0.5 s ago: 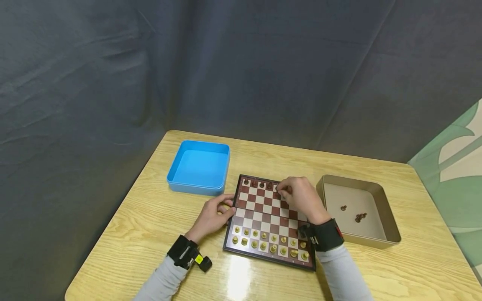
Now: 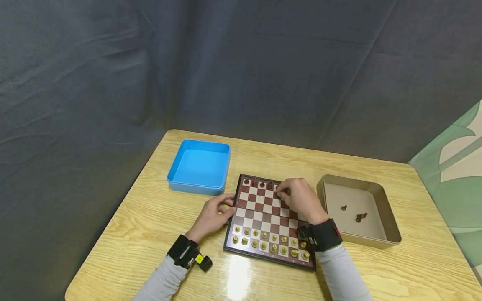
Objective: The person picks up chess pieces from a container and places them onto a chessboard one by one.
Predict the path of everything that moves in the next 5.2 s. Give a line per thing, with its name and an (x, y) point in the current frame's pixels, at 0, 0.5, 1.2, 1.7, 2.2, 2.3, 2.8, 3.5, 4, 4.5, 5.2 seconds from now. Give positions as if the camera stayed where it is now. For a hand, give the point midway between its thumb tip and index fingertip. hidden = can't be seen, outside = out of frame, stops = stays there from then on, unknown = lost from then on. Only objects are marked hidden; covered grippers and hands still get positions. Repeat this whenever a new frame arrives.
dark chess pawn: (344, 207) (344, 207) (344, 207) (344, 207) (344, 207) (344, 207) (341, 207) (341, 208) (336, 195) (309, 185) (290, 181)
right hand: (283, 193) (283, 193) (314, 189) (348, 198) (350, 205) (349, 206) (349, 209) (349, 207) (343, 193) (317, 184) (298, 181)

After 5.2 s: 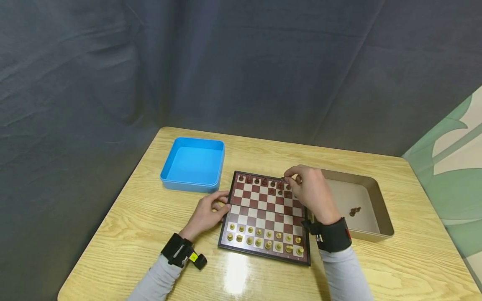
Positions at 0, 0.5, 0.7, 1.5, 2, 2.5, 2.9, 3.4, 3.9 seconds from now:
dark chess pawn: (283, 178) (278, 178) (274, 179) (265, 183) (264, 187) stops
right hand: (292, 178) (285, 177) (282, 177) (272, 181) (271, 185) (271, 187) (271, 188) (272, 184) (288, 181)

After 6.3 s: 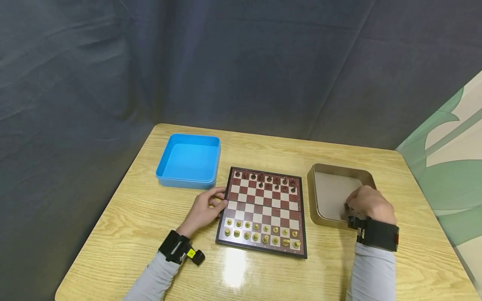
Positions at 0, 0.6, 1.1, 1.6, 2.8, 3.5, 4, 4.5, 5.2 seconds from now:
dark chess pawn: (347, 207) (346, 200) (344, 195) (332, 182) (284, 170) (260, 171) (254, 176) (252, 179) (252, 183)

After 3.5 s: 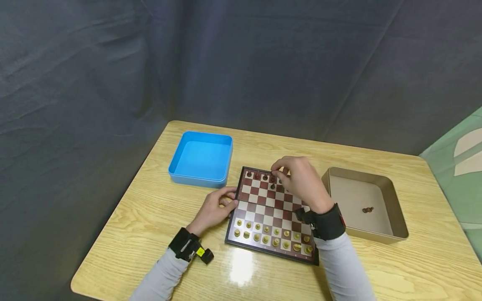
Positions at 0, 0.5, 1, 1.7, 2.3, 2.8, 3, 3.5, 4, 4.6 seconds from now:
dark chess pawn: (272, 172) (266, 177) (263, 180) (263, 184) stops
right hand: (279, 173) (274, 175) (272, 180) (270, 182) (270, 183) (271, 181) (273, 180) (291, 181) (320, 192) (358, 193)

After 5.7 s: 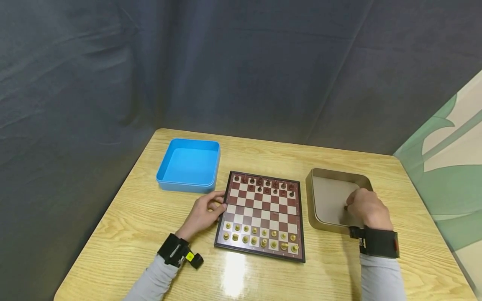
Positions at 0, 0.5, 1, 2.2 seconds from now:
dark chess pawn: (346, 207) (344, 208) (343, 208) (280, 181)
right hand: (353, 207) (350, 208) (351, 206) (287, 179)

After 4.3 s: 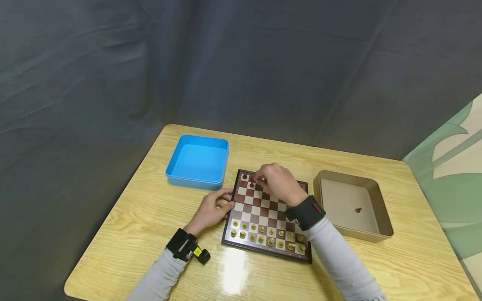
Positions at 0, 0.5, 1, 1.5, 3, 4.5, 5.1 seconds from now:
dark chess pawn: (359, 210) (359, 210) hidden hidden (358, 208) (287, 178) (267, 175)
right hand: (261, 181) (294, 183) (322, 189) (351, 197) (365, 208) (295, 176) (273, 175)

